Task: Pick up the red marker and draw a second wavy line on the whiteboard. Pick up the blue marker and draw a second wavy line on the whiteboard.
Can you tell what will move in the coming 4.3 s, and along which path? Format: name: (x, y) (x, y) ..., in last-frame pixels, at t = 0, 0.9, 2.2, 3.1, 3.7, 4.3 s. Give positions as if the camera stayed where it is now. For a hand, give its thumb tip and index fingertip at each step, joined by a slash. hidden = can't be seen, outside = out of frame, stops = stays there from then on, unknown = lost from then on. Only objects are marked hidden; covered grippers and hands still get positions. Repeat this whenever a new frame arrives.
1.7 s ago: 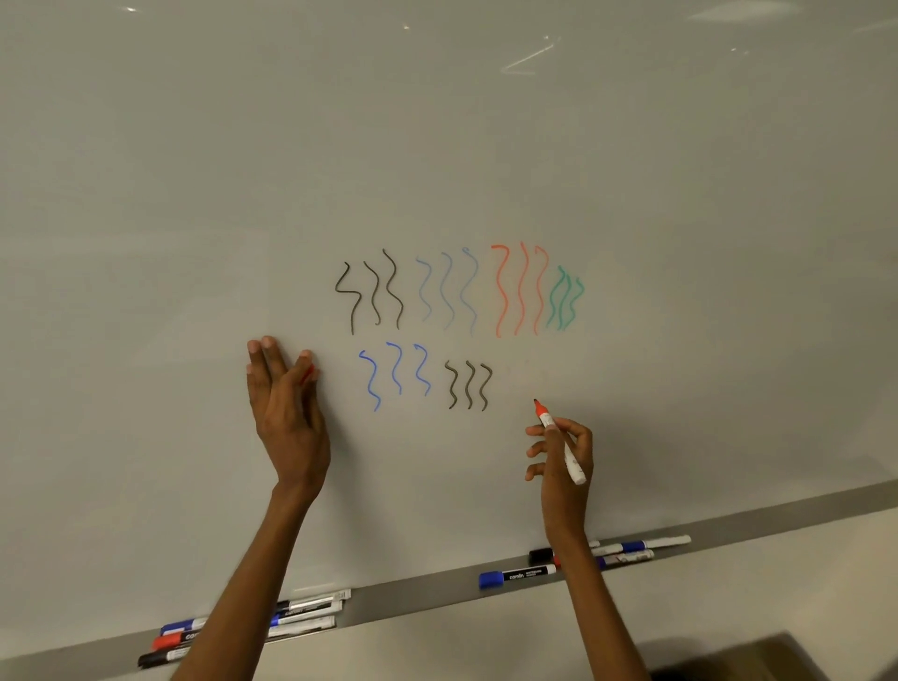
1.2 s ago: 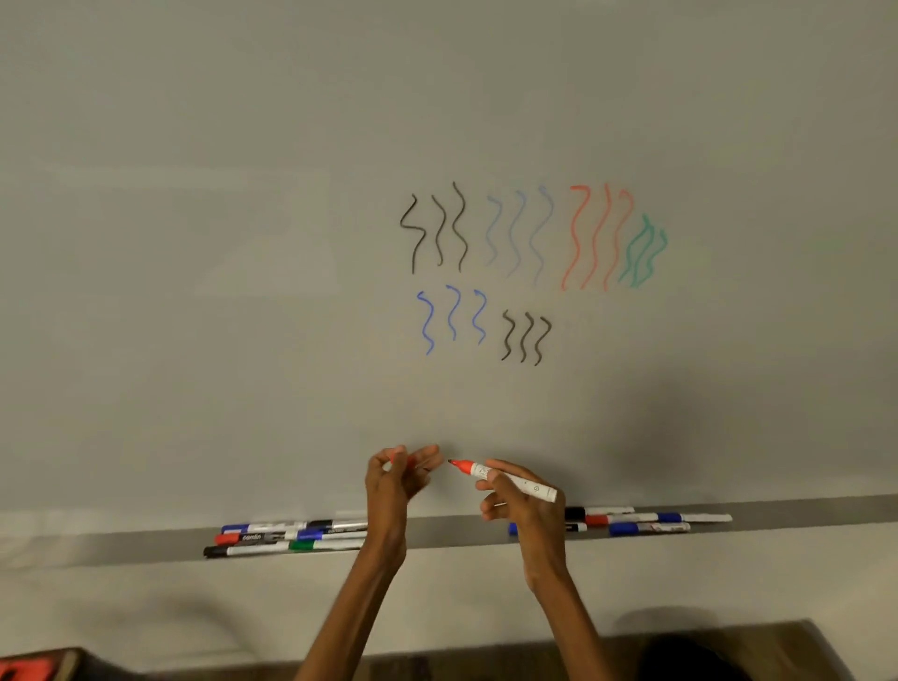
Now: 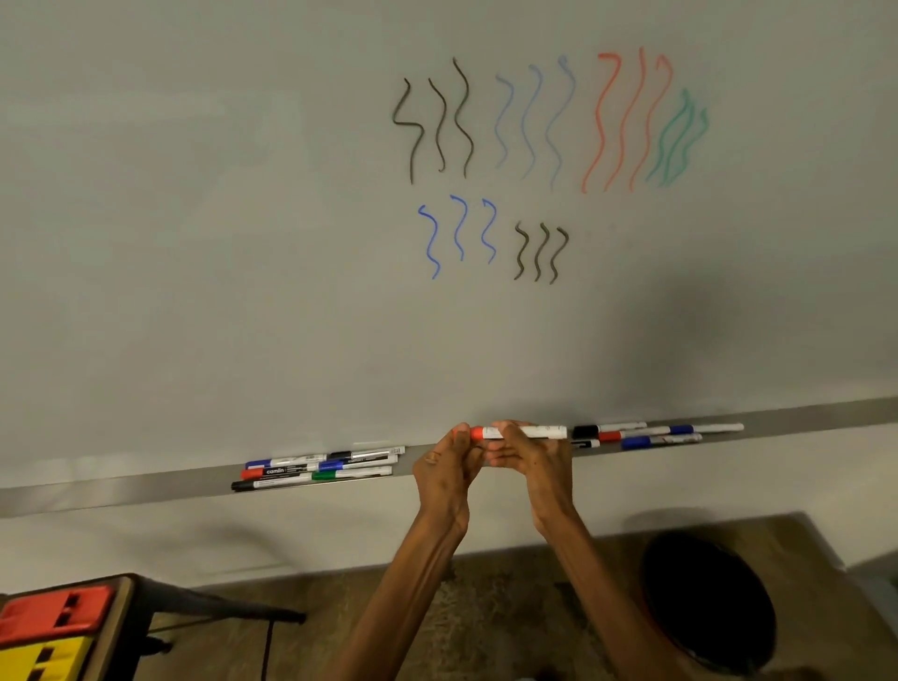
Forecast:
red marker with white barrel: (516, 433) (735, 530) (771, 577) hidden hidden (679, 525)
blue marker with black label: (581, 444) (581, 444) hidden (599, 432) (551, 441) (514, 384)
small red marker cap: (474, 434) (655, 533) hidden hidden hidden hidden
blue marker cap: (534, 448) (534, 448) hidden hidden hidden (485, 374)
left hand: (466, 431)/(476, 430) (660, 549)/(663, 531) (737, 585)/(728, 585) (562, 445)/(567, 434) (531, 457)/(535, 452) (490, 378)/(505, 390)
right hand: (504, 426)/(501, 423) (708, 551)/(706, 543) (771, 611)/(768, 601) (618, 439)/(615, 437) (540, 452)/(543, 446) (500, 385)/(491, 381)

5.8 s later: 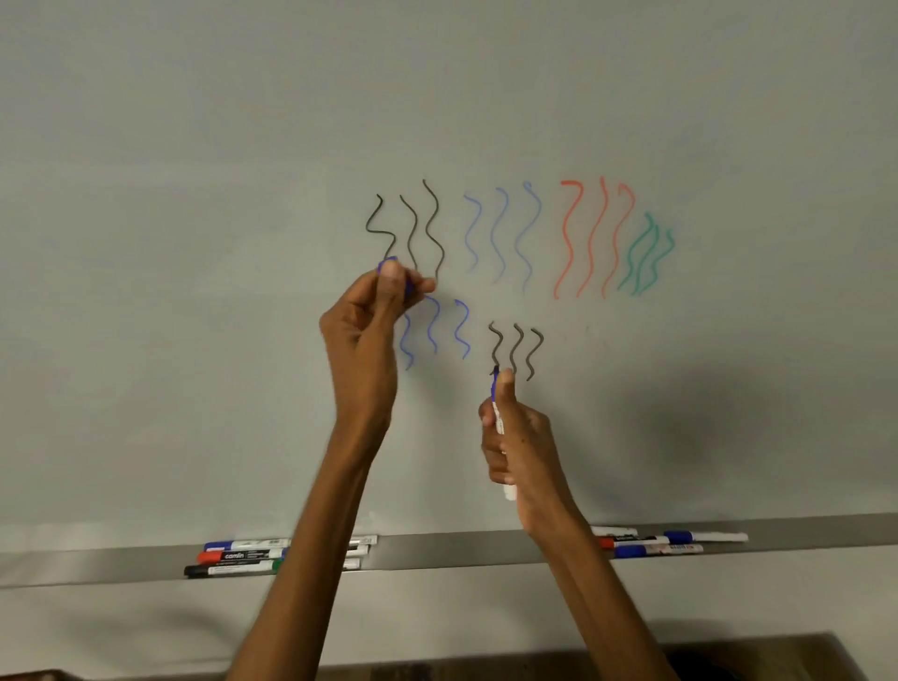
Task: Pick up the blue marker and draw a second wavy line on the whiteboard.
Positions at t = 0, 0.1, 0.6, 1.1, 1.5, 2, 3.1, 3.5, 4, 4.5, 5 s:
blue marker with black label: (501, 428) (518, 421) (563, 385) (569, 388) (583, 393) (581, 411) (511, 456) (439, 506) (434, 516) (423, 517) (400, 542)
blue marker cap: (389, 267) (344, 294) (332, 325) (338, 324) (337, 324) (337, 324) (323, 381) (392, 477) (417, 502) (406, 508) (379, 541)
left hand: (389, 270)/(418, 287) (348, 294)/(372, 293) (339, 331)/(321, 310) (345, 330)/(322, 305) (344, 329)/(322, 307) (341, 329)/(320, 306) (321, 383)/(329, 371) (379, 468)/(399, 473) (404, 484)/(423, 491) (397, 493)/(412, 498) (353, 536)/(352, 535)
right hand: (503, 372)/(490, 425) (529, 368)/(502, 402) (552, 381)/(562, 372) (562, 384)/(568, 376) (576, 388)/(579, 381) (574, 408)/(579, 400) (508, 453)/(502, 444) (423, 507)/(425, 491) (422, 515)/(429, 494) (412, 518)/(415, 510) (406, 548)/(400, 539)

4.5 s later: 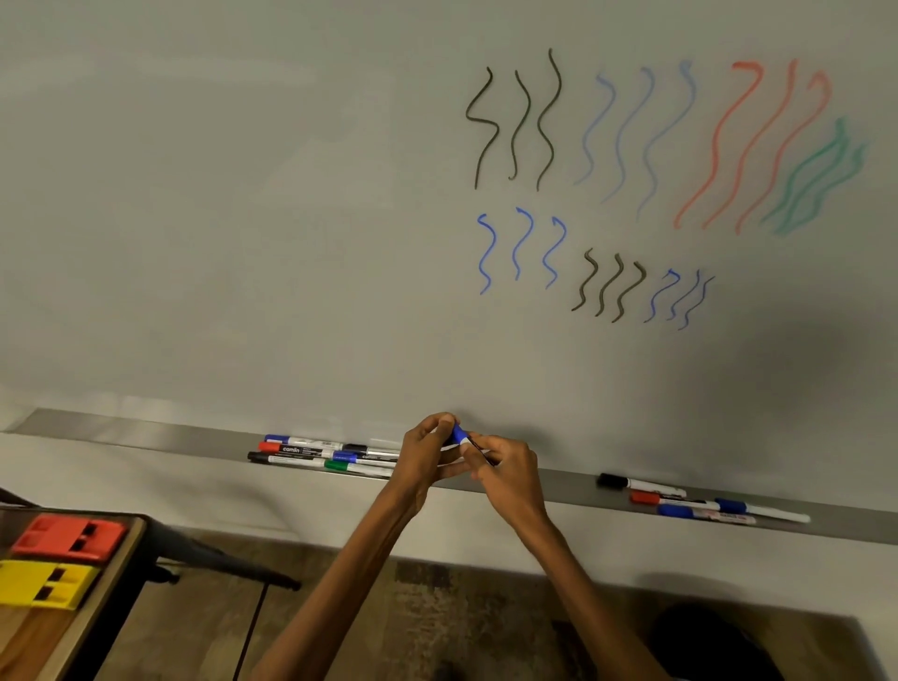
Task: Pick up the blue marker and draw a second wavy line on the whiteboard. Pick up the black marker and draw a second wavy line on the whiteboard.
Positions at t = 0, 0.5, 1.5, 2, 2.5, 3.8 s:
blue marker with black label: (473, 445) (444, 463) (434, 480) stops
black marker with white barrel: (641, 486) (641, 486) (641, 486) (641, 484) (628, 488) (648, 439)
blue marker cap: (457, 434) (425, 459) (411, 476) stops
black marker cap: (612, 480) (612, 480) (612, 480) (615, 478) hidden (655, 417)
left hand: (452, 419)/(466, 425) (401, 451)/(400, 450) (424, 500)/(426, 482) (585, 502)/(591, 486) (606, 502)/(612, 486) (629, 408)/(658, 415)
right hand: (464, 444)/(466, 437) (451, 470)/(445, 461) (465, 476)/(467, 458) (618, 491)/(628, 480) (624, 506)/(622, 485) (636, 440)/(630, 462)

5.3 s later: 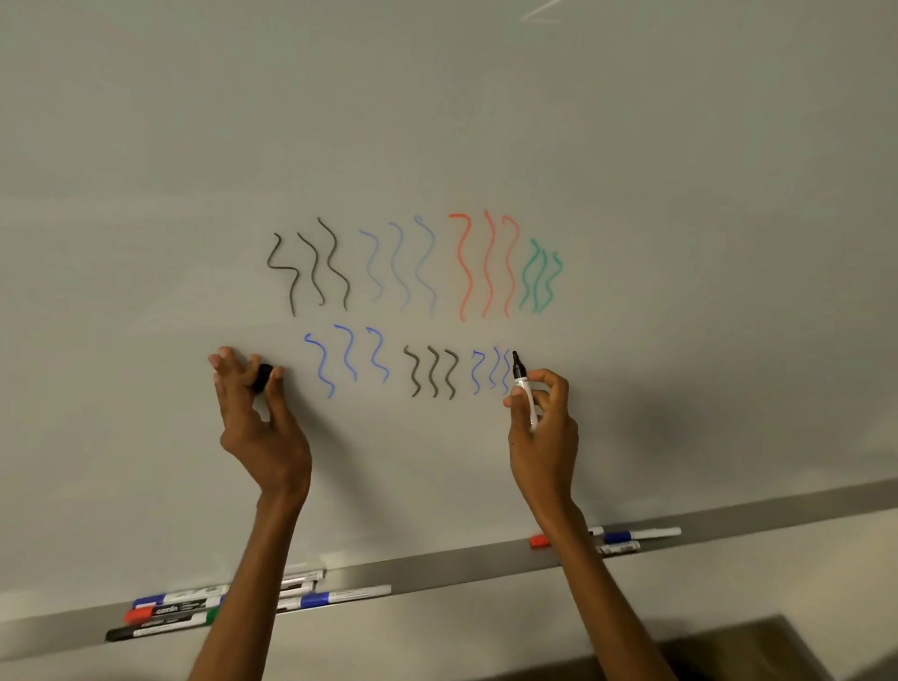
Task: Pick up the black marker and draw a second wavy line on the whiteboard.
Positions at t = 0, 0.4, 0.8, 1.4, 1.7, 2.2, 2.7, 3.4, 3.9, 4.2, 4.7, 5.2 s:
black marker with white barrel: (525, 390) (533, 416) (542, 386) (530, 419) (529, 400) (526, 437) (436, 565) (548, 600) (701, 662) (738, 677) outside outside
black marker cap: (261, 378) (260, 379) (260, 379) (264, 381) (264, 382) (261, 384) (388, 526) (527, 578) (678, 642) (683, 671) outside hidden
left hand: (270, 372)/(264, 367) (269, 374)/(264, 369) (269, 375)/(261, 370) (272, 379)/(258, 369) (273, 380)/(252, 363) (272, 382)/(262, 369) (378, 507)/(396, 520) (519, 559)/(537, 576) (667, 630)/(681, 638) (713, 667)/(711, 664) outside outside
right hand: (520, 388)/(528, 378) (528, 412)/(538, 405) (537, 382)/(547, 374) (525, 413)/(536, 405) (527, 395)/(538, 386) (524, 428)/(532, 420) (422, 553)/(427, 537) (529, 592)/(547, 577) (682, 649)/(684, 652) (728, 677)/(726, 676) outside outside

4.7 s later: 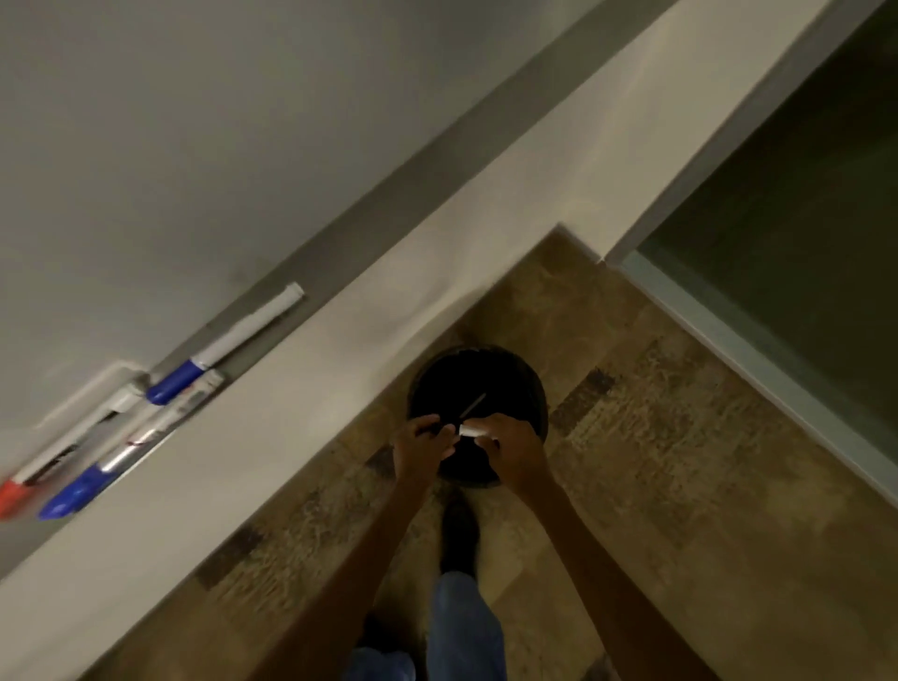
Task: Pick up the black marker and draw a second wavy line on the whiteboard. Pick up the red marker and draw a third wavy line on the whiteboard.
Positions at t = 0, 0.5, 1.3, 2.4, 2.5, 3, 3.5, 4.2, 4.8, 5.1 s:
left hand: (448, 433)/(437, 427) (446, 437)/(447, 421) outside unknown
right hand: (474, 424)/(464, 425) (484, 428)/(481, 413) (73, 462)/(50, 447) unknown

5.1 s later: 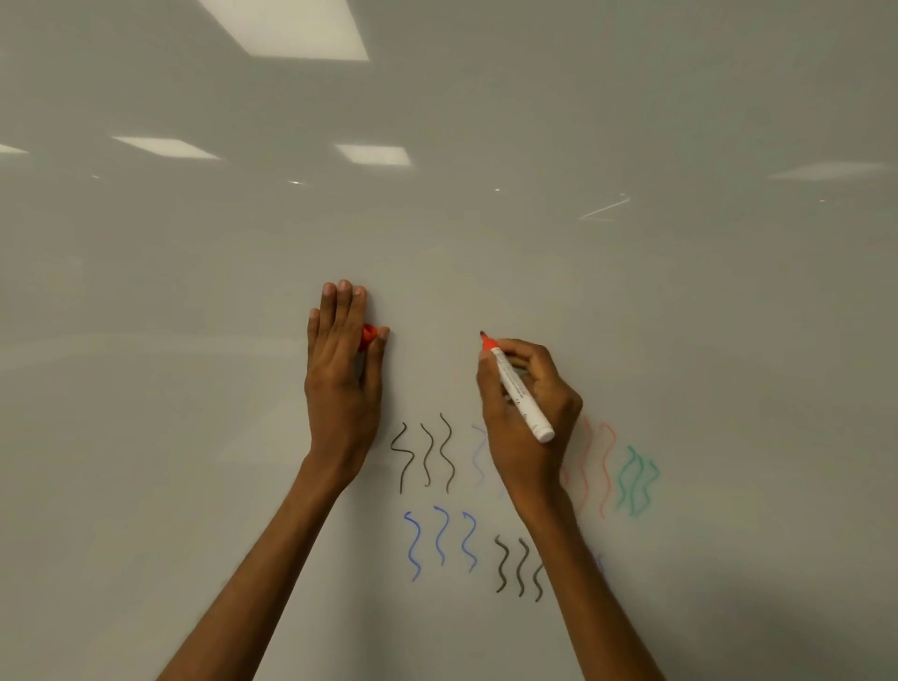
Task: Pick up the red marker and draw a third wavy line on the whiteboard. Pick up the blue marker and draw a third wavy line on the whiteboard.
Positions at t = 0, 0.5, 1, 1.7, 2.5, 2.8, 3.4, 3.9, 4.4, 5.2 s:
red marker with black label: (516, 388) (550, 413) (551, 459) (580, 650) outside outside outside outside hidden hidden
red marker cap: (368, 334) (368, 338) (368, 338) outside outside outside outside outside hidden hidden
left hand: (376, 332)/(350, 289) (376, 332)/(351, 291) (378, 337)/(353, 295) outside/(519, 648) outside outside outside outside outside outside
right hand: (492, 354)/(498, 351) (523, 380)/(528, 377) (524, 426)/(527, 422) (547, 617)/(541, 653) outside outside outside outside outside outside

